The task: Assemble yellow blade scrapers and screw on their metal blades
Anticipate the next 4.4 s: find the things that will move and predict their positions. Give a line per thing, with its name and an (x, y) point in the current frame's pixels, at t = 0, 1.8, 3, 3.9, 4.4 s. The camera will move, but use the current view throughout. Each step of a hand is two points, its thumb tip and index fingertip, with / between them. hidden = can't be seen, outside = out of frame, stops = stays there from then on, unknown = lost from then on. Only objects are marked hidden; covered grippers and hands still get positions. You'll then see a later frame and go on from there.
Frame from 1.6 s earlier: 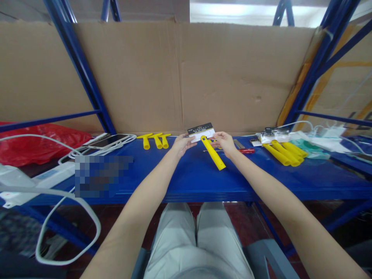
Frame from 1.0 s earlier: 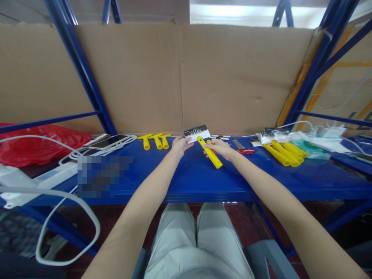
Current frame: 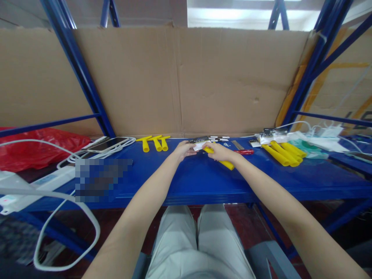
yellow scraper with black-and-white card packaging: (213, 153) (282, 146) (286, 148) stops
yellow T-shaped scraper handle: (164, 143) (164, 143) (171, 147) (182, 153) (182, 154)
left hand: (197, 146)/(195, 142) (198, 146)/(198, 146) (176, 146)/(172, 143) (186, 154)/(189, 146) (190, 153)/(195, 149)
right hand: (210, 155)/(201, 150) (264, 140)/(266, 138) (240, 139)/(236, 138) (234, 142)/(234, 140) unknown

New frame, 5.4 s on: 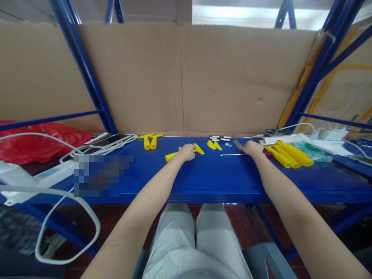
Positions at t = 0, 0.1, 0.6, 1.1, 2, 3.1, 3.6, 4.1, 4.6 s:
yellow T-shaped scraper handle: (183, 153) (182, 153) (182, 153) (183, 154) (183, 153) (192, 154) (191, 152) (187, 151) (187, 152)
flat metal scraper blade: (238, 145) (238, 145) (238, 141) (211, 141) (214, 150) (215, 150) (214, 148) (207, 144) (209, 147)
left hand: (193, 153)/(197, 147) (193, 153)/(197, 147) (193, 152)/(197, 147) (194, 153)/(198, 147) (194, 152)/(198, 147) (204, 153)/(213, 148) (203, 151)/(212, 148) (198, 149)/(207, 145) (203, 151)/(209, 148)
right hand: (238, 146)/(244, 147) (237, 146)/(244, 147) (241, 143)/(240, 143) (218, 141)/(221, 143) (212, 140)/(214, 141) (208, 138)/(215, 143) (210, 139)/(214, 142) (207, 150)/(211, 150) (210, 146)/(212, 147)

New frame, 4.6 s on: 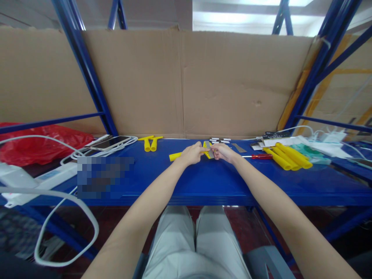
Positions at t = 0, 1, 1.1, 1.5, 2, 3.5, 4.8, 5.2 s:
small yellow clamp plate: (218, 148) (218, 148) (218, 148) (218, 148) (216, 148) (214, 153) (208, 153) (206, 153)
right hand: (209, 148)/(212, 149) (216, 142)/(216, 143) (220, 142)/(219, 143) (220, 150)/(220, 151) (221, 150)/(220, 152) (213, 151)/(212, 150) (207, 150)/(212, 150) (206, 151)/(210, 151)

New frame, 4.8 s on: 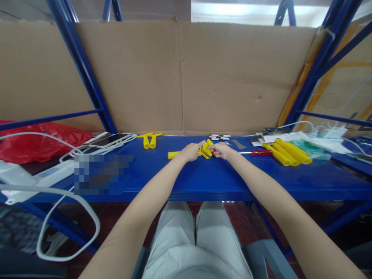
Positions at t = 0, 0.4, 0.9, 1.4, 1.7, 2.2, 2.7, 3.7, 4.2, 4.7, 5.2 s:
yellow T-shaped scraper handle: (186, 153) (186, 153) (186, 154) (187, 153) (192, 148) (194, 148) (194, 149) (192, 151) stops
flat metal scraper blade: (208, 152) hidden hidden hidden hidden hidden hidden (215, 149) stops
small yellow clamp plate: (207, 150) (205, 149) (205, 151) (206, 152) (212, 147) (214, 148) (215, 149) (212, 149) stops
small silver screw: hidden hidden hidden hidden hidden hidden hidden hidden hidden (224, 146) (214, 141)
left hand: (199, 155)/(204, 141) (199, 155)/(204, 142) (199, 154)/(206, 147) (200, 152)/(202, 152) (204, 147)/(211, 147) (205, 148)/(213, 147) (206, 149)/(214, 147) stops
right hand: (207, 147)/(211, 146) (205, 148)/(210, 148) (205, 149)/(209, 148) (211, 143)/(213, 141) (210, 138)/(210, 138) (211, 137)/(210, 135) (211, 138)/(210, 137) (233, 145)/(226, 139) (230, 146)/(224, 142) (224, 147)/(223, 148) (215, 141)/(214, 143)

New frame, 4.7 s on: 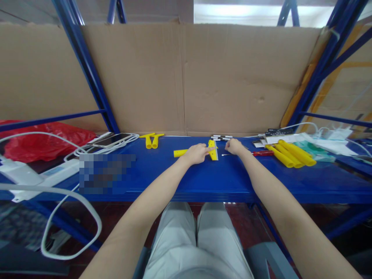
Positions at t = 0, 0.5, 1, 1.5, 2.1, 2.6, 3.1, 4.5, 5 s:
small yellow clamp plate: (213, 150) (213, 150) (214, 151) (214, 152) (213, 150) (210, 146) (210, 147) (211, 147) (208, 144)
small silver screw: (226, 147) (216, 142) (214, 145) (214, 145) hidden hidden hidden hidden hidden
left hand: (208, 153)/(214, 148) (207, 153)/(213, 148) (208, 153)/(214, 149) (208, 154)/(214, 150) (207, 152)/(213, 147) (205, 149)/(210, 144) (204, 150)/(208, 140) (205, 151)/(208, 142) (203, 149)/(205, 140)
right hand: (226, 148)/(225, 149) (216, 142)/(215, 144) (213, 144)/(212, 146) (213, 144)/(212, 146) (214, 140)/(214, 137) (209, 147)/(207, 145) (209, 148)/(209, 146) (232, 144)/(229, 144) (210, 150)/(211, 151)

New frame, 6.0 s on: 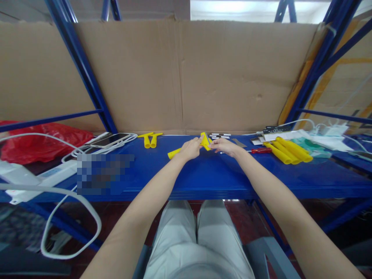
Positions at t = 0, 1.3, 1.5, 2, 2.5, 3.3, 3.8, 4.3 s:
yellow T-shaped scraper handle: (187, 149) (185, 148) (185, 148) (181, 145) (177, 143) (187, 153) stops
small yellow clamp plate: (205, 142) (205, 142) (204, 142) (201, 138) (194, 133) (201, 138) stops
left hand: (200, 146)/(203, 136) (199, 147)/(202, 138) (198, 146)/(202, 138) (195, 142)/(197, 133) (189, 138)/(189, 129) (198, 143)/(199, 143) stops
right hand: (208, 147)/(209, 148) (206, 148)/(208, 149) (205, 148)/(207, 149) (215, 140)/(214, 143) (234, 144)/(230, 141) (227, 143)/(228, 145) (226, 144)/(227, 144) (229, 141)/(227, 142)

